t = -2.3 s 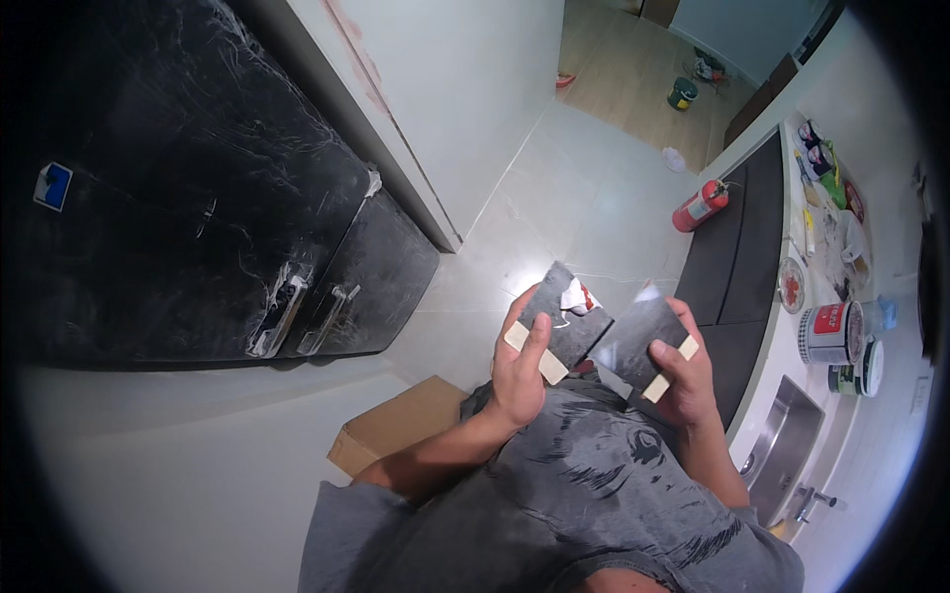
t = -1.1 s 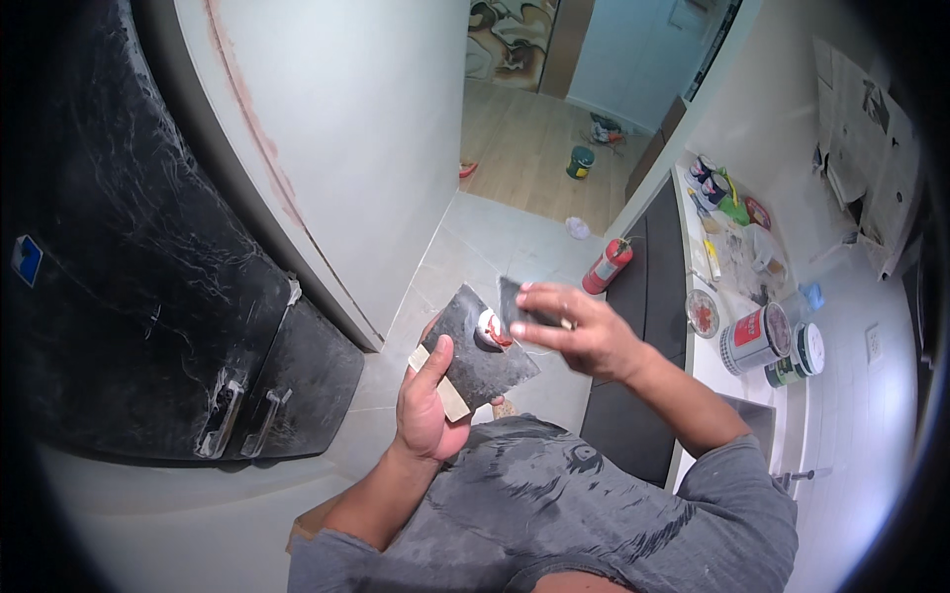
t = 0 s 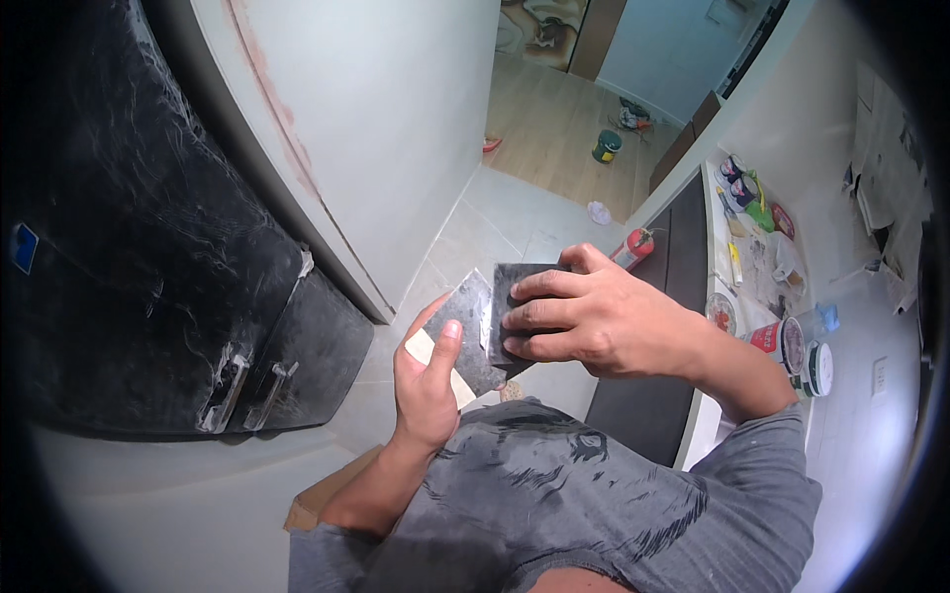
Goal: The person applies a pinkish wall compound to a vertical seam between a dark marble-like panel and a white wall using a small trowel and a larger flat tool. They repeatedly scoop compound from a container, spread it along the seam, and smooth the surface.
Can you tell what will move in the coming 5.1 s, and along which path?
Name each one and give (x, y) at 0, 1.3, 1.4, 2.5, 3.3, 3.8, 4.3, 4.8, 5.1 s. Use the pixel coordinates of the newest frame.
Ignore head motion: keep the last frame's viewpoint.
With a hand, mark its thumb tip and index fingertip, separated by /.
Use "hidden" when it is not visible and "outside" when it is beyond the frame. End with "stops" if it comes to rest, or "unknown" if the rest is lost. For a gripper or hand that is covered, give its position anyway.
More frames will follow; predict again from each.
steel putty scraper with wooden handle: (460, 337) (418, 316) (420, 316) (435, 322) (463, 332) (463, 319) (440, 300) (454, 305) (441, 331)
steel putty scraper with wooden handle: (531, 311) (520, 324) (514, 327) (530, 270) (534, 283) (550, 290) (585, 288) (526, 289) (558, 245)
left hand: (455, 322)/(467, 296) (378, 314)/(380, 269) (386, 317)/(384, 271) (409, 312)/(421, 273) (442, 319)/(451, 287) (449, 302)/(465, 271) (407, 302)/(411, 255) (448, 327)/(439, 273) (411, 328)/(433, 288)
right hand: (560, 345)/(526, 340) (549, 305)/(527, 264) (532, 305)/(508, 272) (557, 299)/(499, 308) (551, 334)/(521, 331) (567, 325)/(539, 320) (601, 289)/(585, 238) (537, 273)/(512, 238) (566, 284)/(553, 223)

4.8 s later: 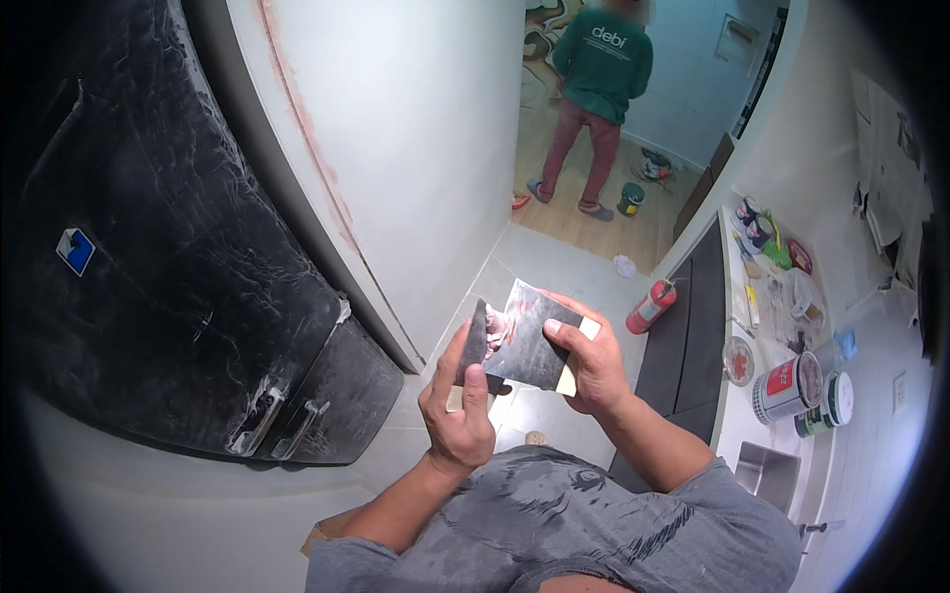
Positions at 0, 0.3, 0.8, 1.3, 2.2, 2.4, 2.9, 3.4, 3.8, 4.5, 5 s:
steel putty scraper with wooden handle: (478, 350) (467, 372) (469, 360) (474, 357) (531, 320) (522, 314) (436, 257) (365, 265) (376, 257) (435, 253) (434, 266)
steel putty scraper with wooden handle: (540, 338) (562, 299) (538, 305) (541, 316) (598, 289) (579, 280) (515, 274) (403, 272) (440, 210) (478, 212) (477, 242)
left hand: (472, 368)/(466, 324) (441, 368)/(461, 336) (432, 348)/(455, 321) (465, 348)/(468, 324) (524, 306)/(520, 290) (507, 296)/(506, 278) (414, 260)/(412, 232) (341, 252)/(371, 237) (348, 243)/(374, 232) (415, 242)/(429, 231) (416, 255)/(437, 242)
right hand: (549, 324)/(529, 295) (570, 332)/(558, 282) (548, 330)/(511, 329) (554, 362)/(523, 357) (617, 310)/(588, 310) (592, 301)/(585, 280) (529, 265)/(509, 241) (427, 279)/(386, 277) (456, 229)/(413, 223) (495, 234)/(470, 232) (505, 263)/(464, 242)

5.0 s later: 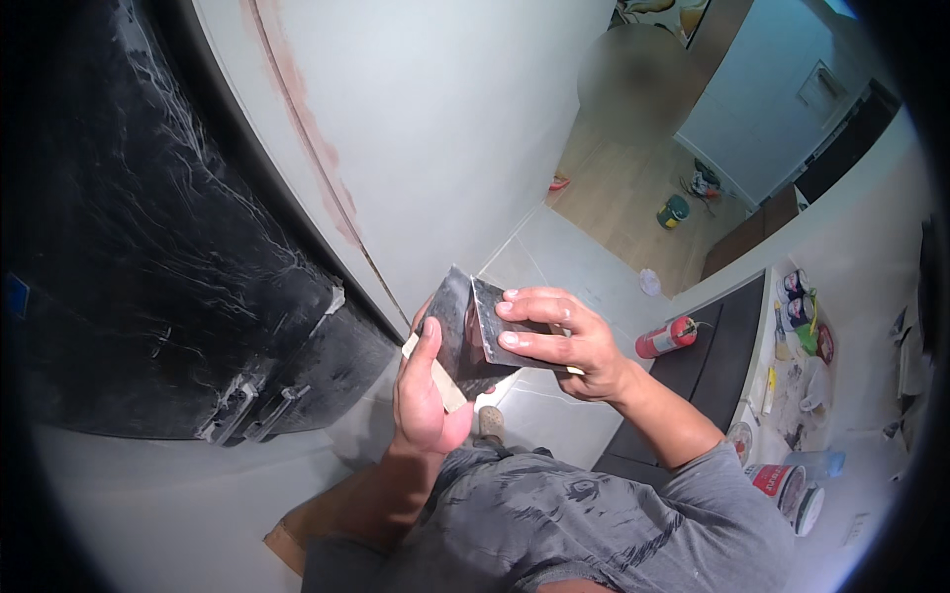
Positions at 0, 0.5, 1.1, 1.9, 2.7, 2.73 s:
steel putty scraper with wooden handle: (450, 338) (372, 337) (288, 352) (283, 328) (239, 375) (239, 377)
steel putty scraper with wooden handle: (518, 326) (477, 367) (365, 327) (357, 285) (367, 257) (367, 257)
left hand: (427, 322)/(460, 298) (325, 355)/(339, 297) (286, 370)/(291, 342) (265, 303)/(297, 293) (231, 353)/(247, 356) (229, 352)/(245, 354)
right hand: (545, 353)/(500, 339) (501, 349)/(480, 318) (377, 313)/(365, 280) (376, 319)/(327, 313) (371, 282)/(372, 253) (370, 281)/(371, 252)

